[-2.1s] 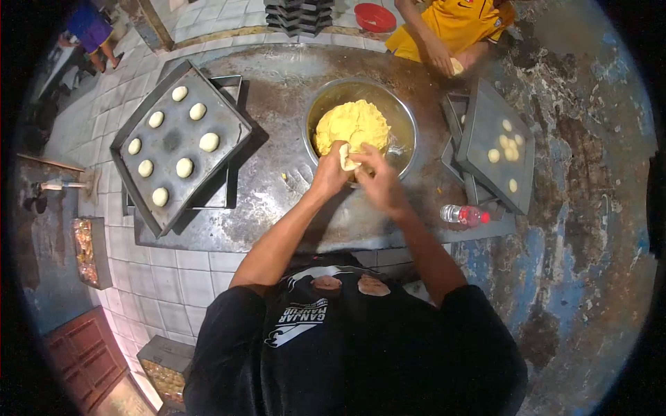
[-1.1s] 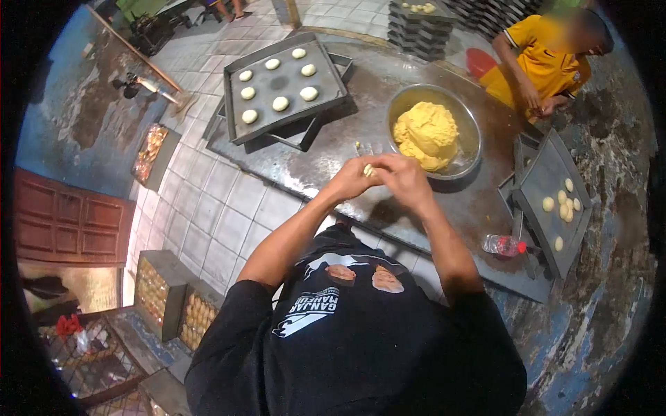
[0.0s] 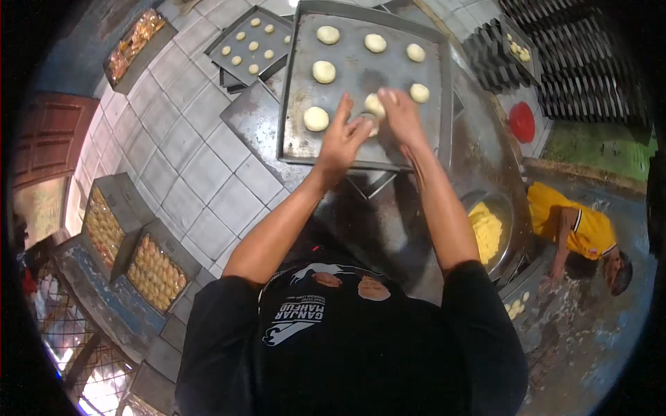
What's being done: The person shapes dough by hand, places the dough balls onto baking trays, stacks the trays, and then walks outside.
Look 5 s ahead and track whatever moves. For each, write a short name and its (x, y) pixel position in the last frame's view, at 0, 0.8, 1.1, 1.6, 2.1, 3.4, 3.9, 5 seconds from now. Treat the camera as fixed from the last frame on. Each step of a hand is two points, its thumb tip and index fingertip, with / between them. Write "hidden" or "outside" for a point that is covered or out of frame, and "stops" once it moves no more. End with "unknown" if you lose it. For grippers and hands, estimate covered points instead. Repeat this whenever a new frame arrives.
filled dough ball: (368, 125) (376, 70) (385, 83) (438, 140) (405, 115) (243, 20) (180, 13) (251, 41)
metal baking tray with rows of dough balls: (368, 85) (368, 85) (368, 85) (368, 85) (371, 89) (258, 34) (190, 25) (254, 43)
left hand: (364, 119)/(353, 102) (377, 74)/(380, 42) (383, 97)/(385, 69) (389, 217)/(398, 191) (303, 174)/(292, 150) (171, 98)/(180, 100) (145, 68)/(148, 68) (193, 63)/(192, 66)
right hand: (379, 95)/(374, 99) (403, 103)/(391, 100) (425, 225)/(426, 213) (502, 243)/(505, 235) (452, 195)/(458, 183) (270, 184)/(274, 164) (212, 84)/(217, 71) (213, 76)/(221, 71)

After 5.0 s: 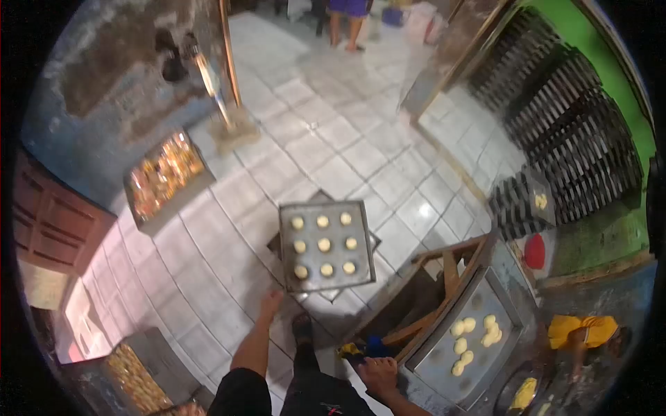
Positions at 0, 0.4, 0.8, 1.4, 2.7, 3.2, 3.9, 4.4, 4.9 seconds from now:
left hand: (282, 293)/(276, 289) (294, 382)/(293, 374) outside outside outside (167, 368)/(170, 367) (96, 330)/(102, 330) (75, 332)/(80, 332) (56, 323)/(59, 323)
right hand: (362, 366)/(368, 359) (367, 383)/(369, 374) outside outside outside/(318, 412) (251, 351)/(258, 353) (126, 235)/(128, 237) (69, 254)/(69, 249) (57, 259)/(58, 257)

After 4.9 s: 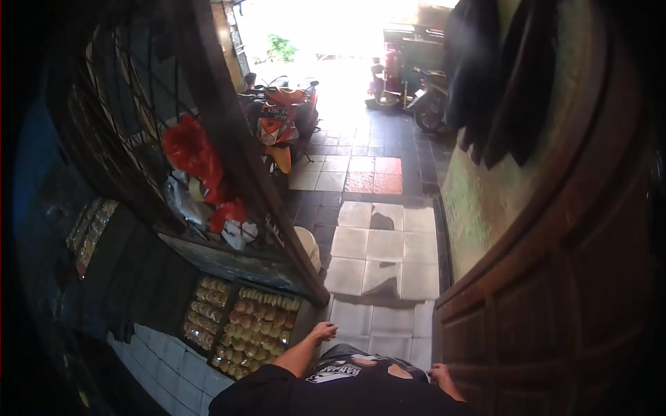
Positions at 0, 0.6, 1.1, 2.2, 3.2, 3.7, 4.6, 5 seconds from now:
left hand: (340, 326)/(340, 329) (342, 218)/(342, 221) (354, 159)/(355, 161) (349, 100)/(350, 101) (344, 60)/(345, 63) (336, 57)/(337, 60) (316, 58)/(318, 60) (314, 59)/(316, 61)
right hand: (426, 372)/(432, 366) (430, 241)/(433, 241) (420, 169)/(422, 169) (391, 101)/(393, 101) (362, 80)/(363, 82) (337, 70)/(337, 71) (319, 75)/(320, 77) (309, 74)/(308, 76)

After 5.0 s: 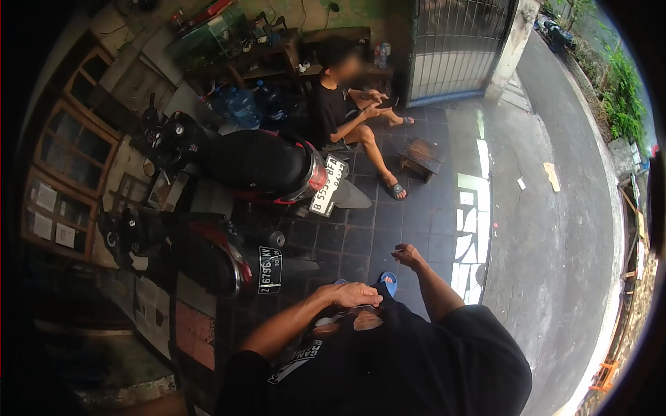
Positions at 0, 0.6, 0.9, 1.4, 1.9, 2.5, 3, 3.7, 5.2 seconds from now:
left hand: (381, 301)/(377, 308) (379, 309)/(383, 314) (379, 316)/(383, 322) (383, 362)/(392, 357) (343, 391)/(340, 388) (329, 410)/(329, 409) (248, 405)/(251, 404) (205, 407)/(206, 407) (104, 326)/(105, 326)
right hand: (393, 253)/(396, 248) (399, 277)/(402, 272) (386, 263)/(388, 259) (390, 296)/(391, 287) (408, 311)/(409, 300) (356, 329)/(353, 320) (270, 350)/(270, 341) (181, 326)/(183, 323) (100, 287)/(101, 285)

